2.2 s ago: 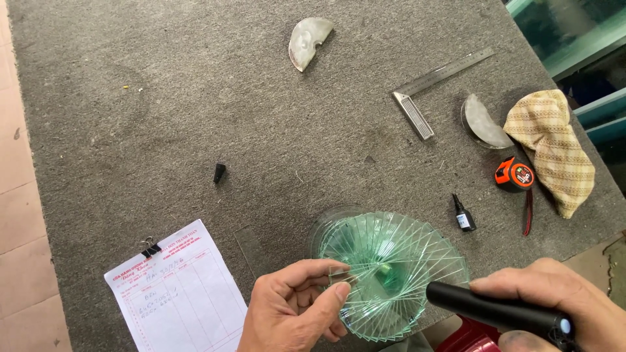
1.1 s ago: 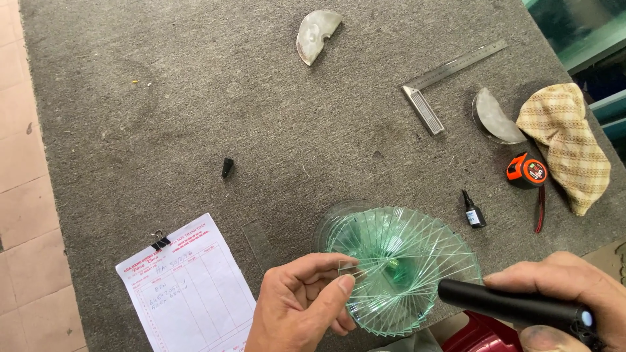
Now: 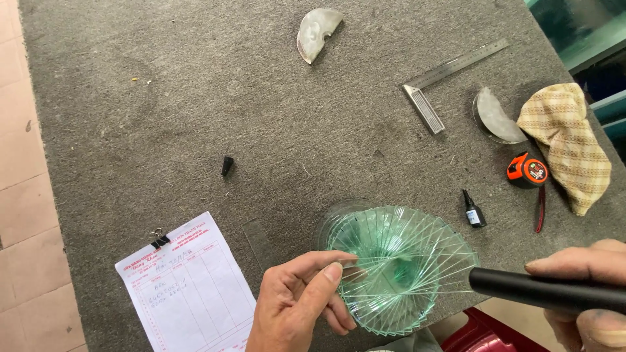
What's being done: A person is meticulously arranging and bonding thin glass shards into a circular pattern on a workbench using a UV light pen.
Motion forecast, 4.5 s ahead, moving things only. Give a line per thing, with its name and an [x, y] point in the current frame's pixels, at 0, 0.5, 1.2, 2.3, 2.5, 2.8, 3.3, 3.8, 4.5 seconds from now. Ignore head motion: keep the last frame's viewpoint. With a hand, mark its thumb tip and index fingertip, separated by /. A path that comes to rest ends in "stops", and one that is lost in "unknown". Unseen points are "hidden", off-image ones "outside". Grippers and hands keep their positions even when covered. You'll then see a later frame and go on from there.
black UV light pen: [550, 291] [512, 303] [519, 299] [504, 300] [503, 299] [505, 297] [502, 298] [500, 291] [495, 293]
left hand: [337, 269]/[360, 262] [338, 270]/[359, 263] [275, 260]/[314, 245] [310, 287]/[337, 253] [313, 287]/[338, 253] [333, 282]/[350, 254] [340, 279]/[358, 263] stops
right hand: [585, 304]/[531, 261] [517, 324]/[491, 275] [521, 322]/[497, 272] [511, 320]/[485, 273] [510, 321]/[484, 272] [511, 319]/[487, 270] [509, 319]/[486, 270] [507, 309]/[481, 265] [502, 313]/[476, 267]

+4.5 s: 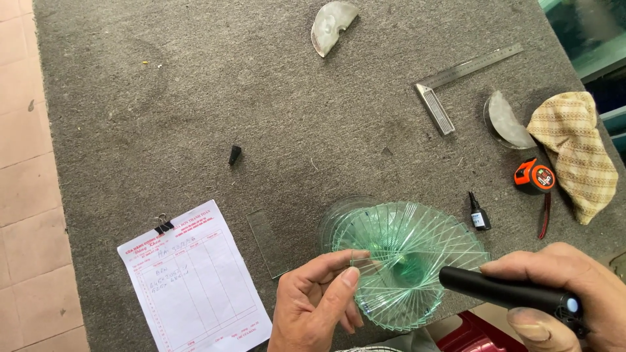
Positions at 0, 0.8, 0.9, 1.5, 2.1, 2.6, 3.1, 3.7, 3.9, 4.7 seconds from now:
black UV light pen: [510, 292] [510, 292] [513, 292] [523, 292] [516, 292] [516, 292] [532, 290] [543, 290] [532, 291] [524, 291]
right hand: [517, 312]/[490, 266] [521, 313]/[491, 266] [522, 312]/[493, 267] [541, 313]/[506, 267] [526, 309]/[497, 267] [527, 311]/[498, 267] [549, 307]/[513, 261] [567, 308]/[517, 262] [558, 306]/[513, 262] [546, 306]/[506, 263]

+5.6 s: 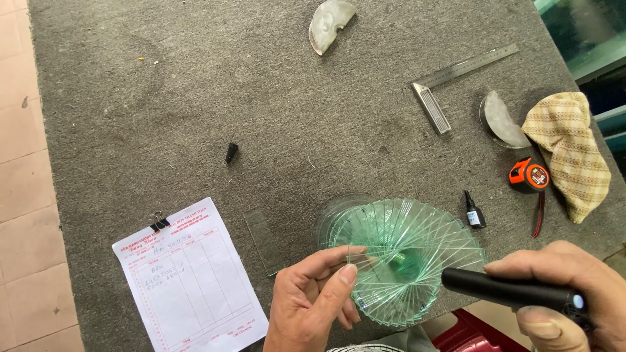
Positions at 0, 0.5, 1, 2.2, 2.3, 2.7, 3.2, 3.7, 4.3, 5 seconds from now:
black UV light pen: [514, 290] [508, 293] [510, 293] [495, 282] [497, 283] [510, 284] [498, 288] [544, 280] [497, 292] [493, 282]
left hand: [350, 269]/[366, 250] [346, 268]/[365, 250] [331, 265]/[359, 248] [295, 286]/[295, 275] [295, 286]/[294, 275] [304, 281]/[301, 273] [298, 268]/[296, 279] stops
right hand: [532, 309]/[496, 265] [519, 313]/[490, 269] [522, 312]/[489, 268] [500, 300]/[480, 261] [502, 302]/[482, 261] [523, 303]/[492, 262] [508, 306]/[484, 263] [568, 293]/[526, 254] [506, 310]/[480, 268] [500, 302]/[480, 259]

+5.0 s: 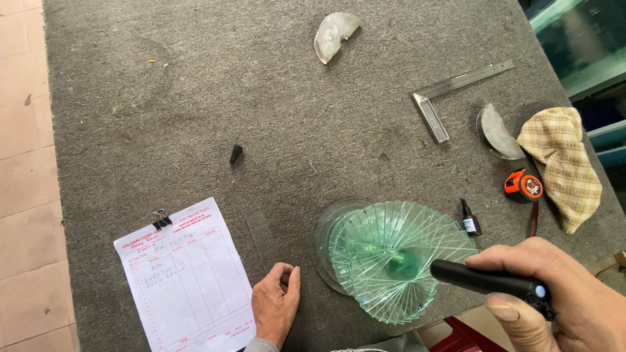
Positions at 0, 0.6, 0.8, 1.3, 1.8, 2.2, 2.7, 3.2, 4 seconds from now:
black UV light pen: [489, 281] [508, 282] [501, 292] [457, 312] [465, 312] [474, 311] [480, 309] [480, 306] [555, 267]
left hand: [297, 270]/[295, 281] [296, 270]/[295, 279] [293, 273]/[293, 279] [304, 272]/[275, 246] stops
right hand: [496, 298]/[476, 259] [517, 297]/[485, 263] [501, 309]/[484, 276] [471, 333]/[447, 308] [506, 338]/[479, 311] [511, 340]/[485, 302] [511, 338]/[486, 298] [503, 336]/[479, 297] [582, 254]/[538, 246]

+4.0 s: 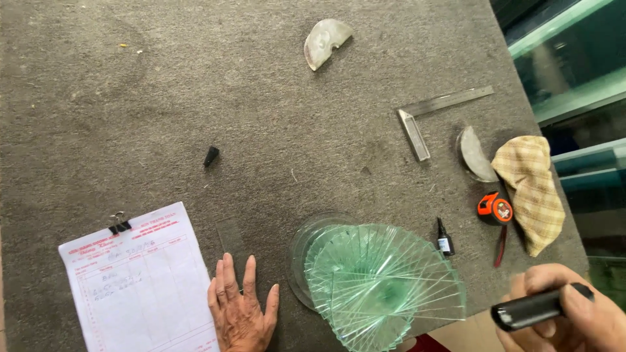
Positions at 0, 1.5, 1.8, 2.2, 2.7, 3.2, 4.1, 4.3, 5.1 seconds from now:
black UV light pen: [540, 307] [486, 340] [549, 348] outside [619, 344] [431, 272] [438, 271] stops
small black glue bottle: [444, 241] [444, 241] [444, 241] [444, 241] [444, 241] [444, 241] [444, 241] [450, 239] [498, 327]
left hand: [276, 286]/[250, 257] [276, 287]/[250, 258] [275, 286]/[249, 258] [259, 301]/[226, 280] unknown
right hand: [566, 296]/[524, 284] [457, 325]/[472, 307] [545, 345]/[540, 320] [528, 351]/[496, 323] [567, 327]/[547, 324] [428, 277]/[423, 272] [449, 279]/[451, 272] [443, 243]/[460, 235] [485, 351]/[492, 307]

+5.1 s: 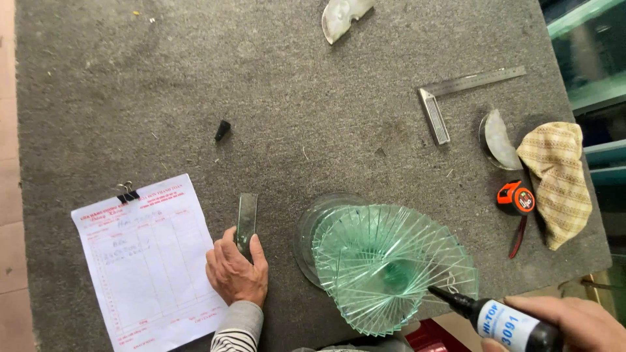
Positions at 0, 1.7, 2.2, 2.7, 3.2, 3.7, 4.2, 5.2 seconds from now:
small black glue bottle: [504, 324] [487, 242] [480, 240] stops
rectangular glass strip: [246, 225] [233, 233] [353, 338] [401, 312] [400, 283] [401, 281] [400, 281] [411, 289]
left hand: [254, 238]/[234, 231] [211, 256]/[210, 249] unknown
right hand: [486, 346]/[499, 302] [482, 244]/[491, 242] outside/[403, 342] [440, 344]/outside [429, 321]/[414, 331] [439, 320]/[426, 330] [438, 321]/[435, 336] [448, 323]/[442, 328]

